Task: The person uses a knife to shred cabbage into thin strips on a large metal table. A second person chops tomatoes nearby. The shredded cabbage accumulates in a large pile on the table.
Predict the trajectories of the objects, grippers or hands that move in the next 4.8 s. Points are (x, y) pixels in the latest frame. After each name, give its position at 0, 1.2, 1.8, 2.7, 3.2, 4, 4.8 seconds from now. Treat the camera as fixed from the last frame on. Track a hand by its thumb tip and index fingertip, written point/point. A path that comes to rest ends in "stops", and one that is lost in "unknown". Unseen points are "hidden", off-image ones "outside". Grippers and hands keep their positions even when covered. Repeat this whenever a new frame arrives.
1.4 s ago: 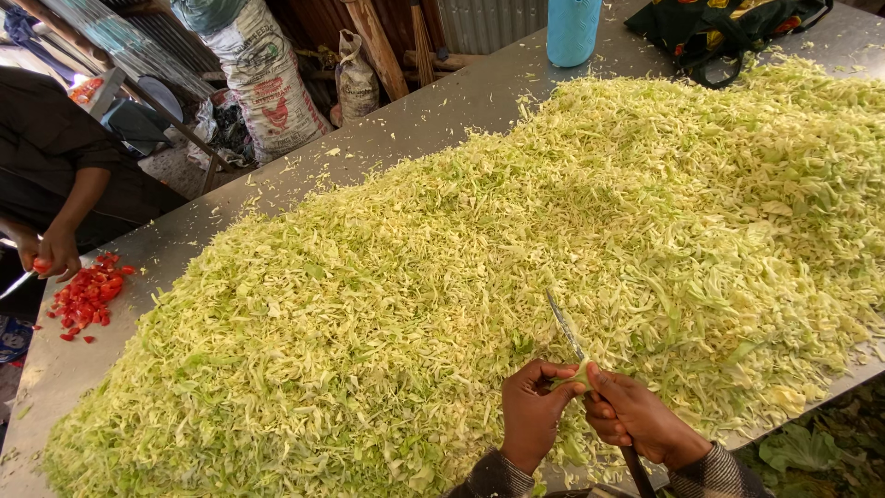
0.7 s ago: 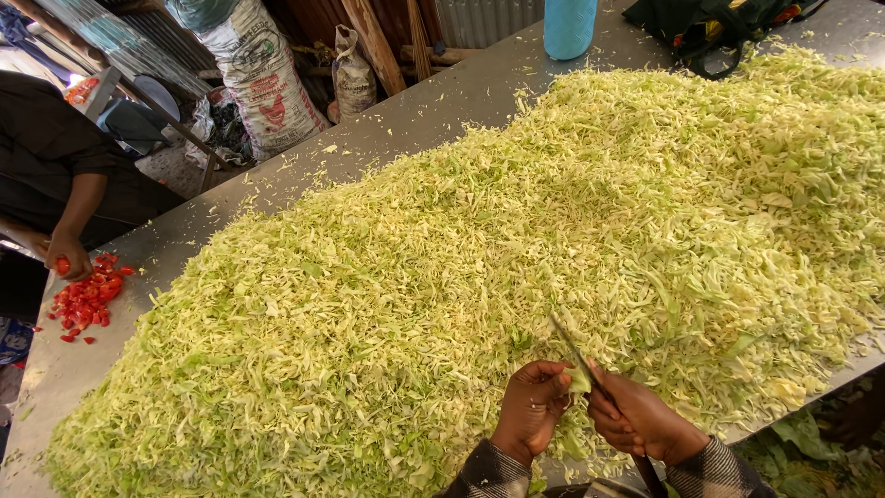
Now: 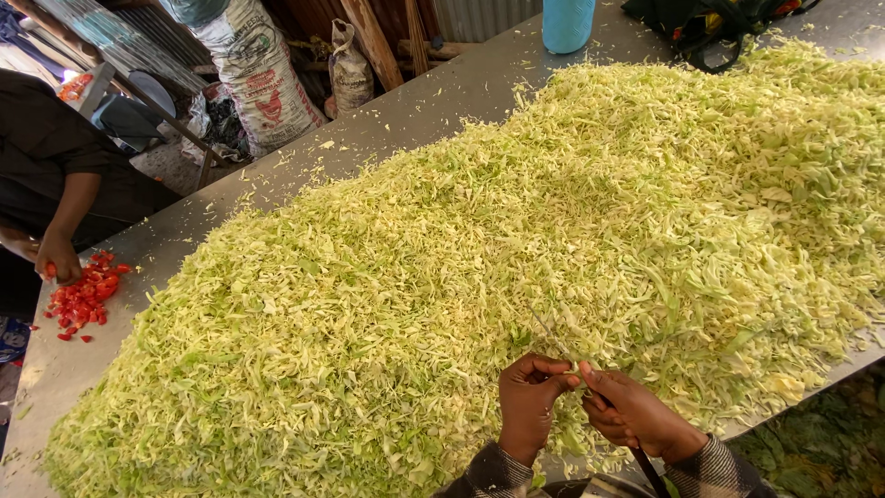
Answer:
long black-handled knife: (595, 394) (598, 374) (594, 383) stops
left hand: (572, 375)/(564, 371) (578, 379)/(576, 369) (574, 375)/(571, 372) (571, 377)/(570, 371) (569, 368)/(564, 365) (562, 367)/(559, 364) (558, 364)/(558, 362)
right hand: (588, 363)/(605, 404) (593, 366)/(584, 380) (592, 355)/(601, 400) (591, 369)/(586, 392) (583, 357)/(598, 400) (588, 357)/(591, 395) (587, 351)/(588, 390)

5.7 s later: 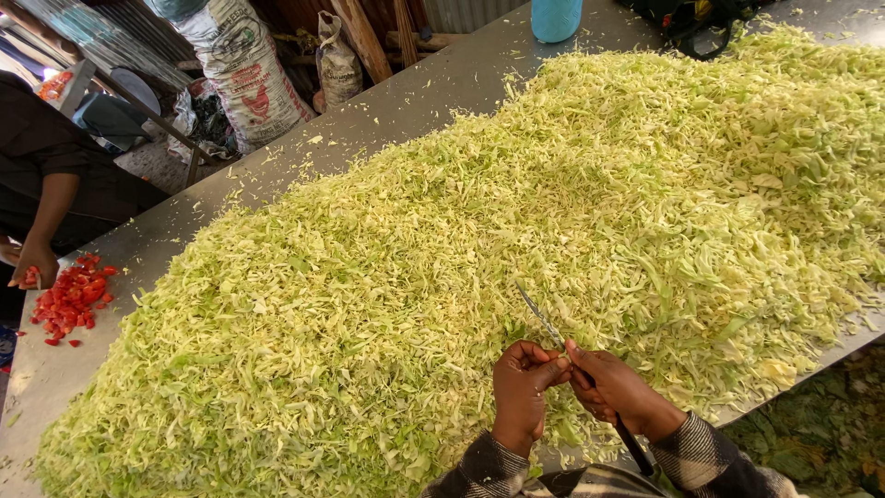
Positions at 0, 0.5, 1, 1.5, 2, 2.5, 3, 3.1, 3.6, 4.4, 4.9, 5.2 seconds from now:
long black-handled knife: (582, 372) (587, 371) (606, 359) (780, 372) (809, 387) (825, 381) (666, 304) (626, 304) (594, 327) (606, 339) (609, 334) (606, 344)
pale green cabbage leaf: hidden hidden hidden hidden (738, 212) (645, 217) (601, 264) (576, 287) (545, 316) (572, 327) (574, 335) (561, 335)
left hand: (559, 358)/(545, 358) (562, 368)/(553, 378) (568, 346)/(557, 349) (707, 281)/(711, 285) (749, 237)/(749, 221) (621, 202)/(622, 189) (574, 260)/(541, 241) (571, 288)/(541, 265) (558, 331)/(531, 293) (570, 328)/(564, 327) (598, 356)/(585, 330) (556, 337)/(553, 334)
right hand: (573, 342)/(587, 387) (580, 352)/(563, 374) (610, 333)/(604, 375) (785, 364)/(767, 385) (811, 367)/(803, 379) (809, 358)/(802, 369) (642, 313)/(640, 295) (599, 311)/(607, 303) (563, 333)/(575, 346) (582, 340)/(573, 316) (580, 331)/(586, 316) (600, 318)/(586, 329)

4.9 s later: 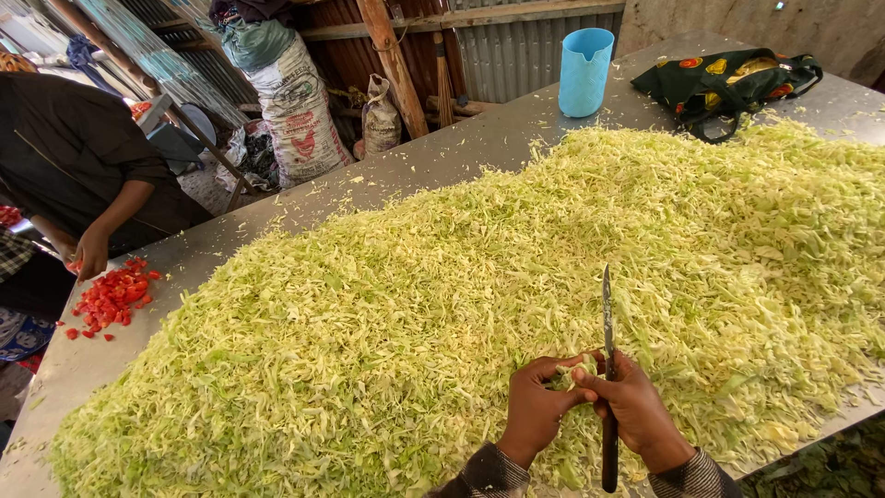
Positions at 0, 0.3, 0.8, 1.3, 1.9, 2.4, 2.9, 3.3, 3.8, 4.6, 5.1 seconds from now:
long black-handled knife: (610, 378) (605, 386) (594, 399) (604, 421) (570, 406) (570, 411) (565, 407) (565, 409) (569, 403) (574, 410) (576, 422)
pale green cabbage leaf: (575, 373) (563, 372) (566, 382) (559, 388) (543, 396) (543, 402) (543, 408) (538, 400) (540, 401) (555, 410) (556, 399)
left hand: (596, 392)/(586, 367) (558, 374)/(555, 372) (569, 388)/(566, 373) (562, 395)/(558, 378) (551, 408)/(544, 392) (550, 413)/(530, 395) (543, 402)/(523, 399) (533, 403)/(525, 400) (543, 397)/(523, 395) (549, 399)/(533, 397) (557, 403)/(541, 400)
right hand: (581, 372)/(589, 359) (601, 360)/(587, 370) (588, 378)/(580, 397) (585, 367)/(598, 406) (561, 391)/(561, 413) (565, 393)/(560, 419) (562, 383)/(572, 418) (556, 401)/(547, 422) (567, 376)/(568, 412) (570, 383)/(577, 419) (570, 406)/(559, 427)

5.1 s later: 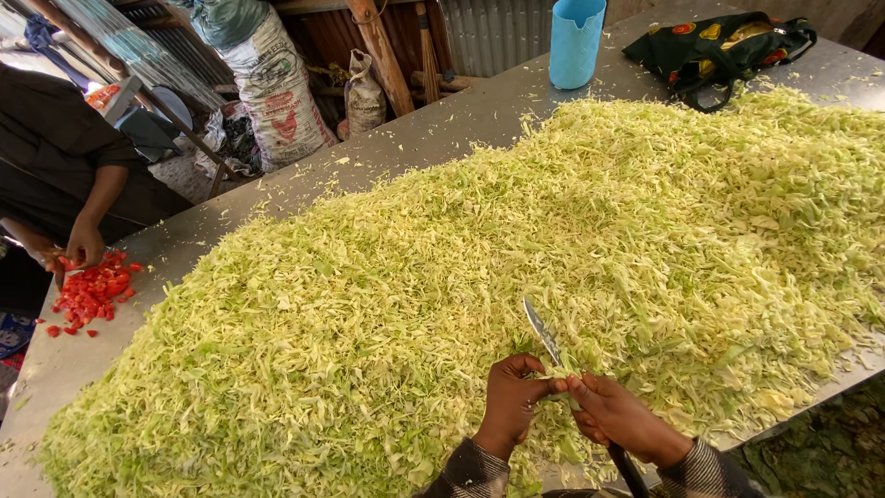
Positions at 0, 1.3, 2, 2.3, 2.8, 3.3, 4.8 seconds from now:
right hand: (573, 380)/(563, 402) (582, 366)/(583, 398) (577, 372)/(581, 406) (578, 374)/(577, 398) (576, 372)/(566, 393) (566, 378)/(568, 397) (570, 378)/(579, 401)

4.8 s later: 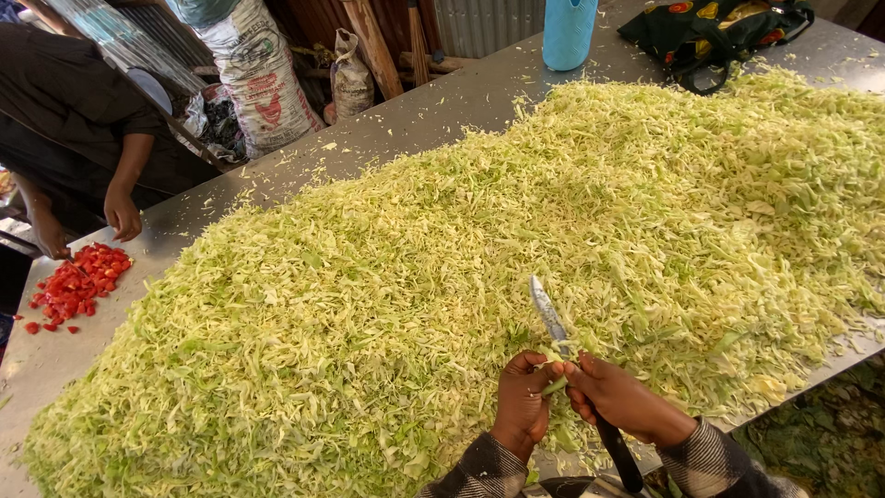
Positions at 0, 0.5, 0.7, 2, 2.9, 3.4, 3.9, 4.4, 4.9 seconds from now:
long black-handled knife: (582, 379) (591, 384) (586, 389) (599, 397) (596, 399) (606, 410) (605, 393) (606, 405) (604, 384)
pale green cabbage leaf: (559, 369) (562, 375) (560, 372) (573, 390) (572, 390) (581, 382) (586, 384) (588, 394) (587, 367)
left hand: (556, 363)/(547, 362) (567, 385)/(560, 377) (566, 386)/(537, 355) (573, 381)/(551, 368) (564, 376)/(547, 375) (589, 376)/(570, 376) (590, 378)/(573, 371) (600, 385)/(554, 367) (587, 358)/(573, 356)
right hand: (568, 367)/(577, 389) (579, 369)/(589, 395) (572, 376)/(568, 397) (581, 360)/(585, 397) (582, 363)/(580, 394) (596, 378)/(584, 394) (605, 367)/(595, 397) (597, 382)/(591, 405) (595, 371)/(584, 377)

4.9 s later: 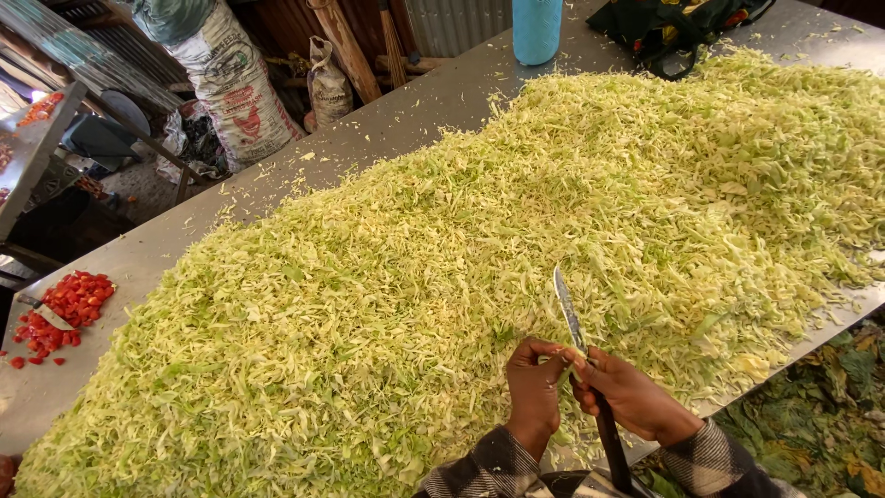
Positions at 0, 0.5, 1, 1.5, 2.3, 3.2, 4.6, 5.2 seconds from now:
left hand: (570, 350)/(556, 350) (567, 361)/(571, 352) (569, 361)/(557, 358) (567, 361)/(557, 362) (576, 362)/(579, 352) (559, 357)/(547, 361) (561, 353)/(565, 350) (558, 358)/(555, 355)
right hand: (579, 363)/(569, 369) (592, 352)/(574, 370) (596, 347)/(584, 377) (580, 359)/(570, 381) (594, 348)/(581, 367) (577, 362)/(575, 389) (573, 347)/(564, 371) (572, 357)/(561, 374)

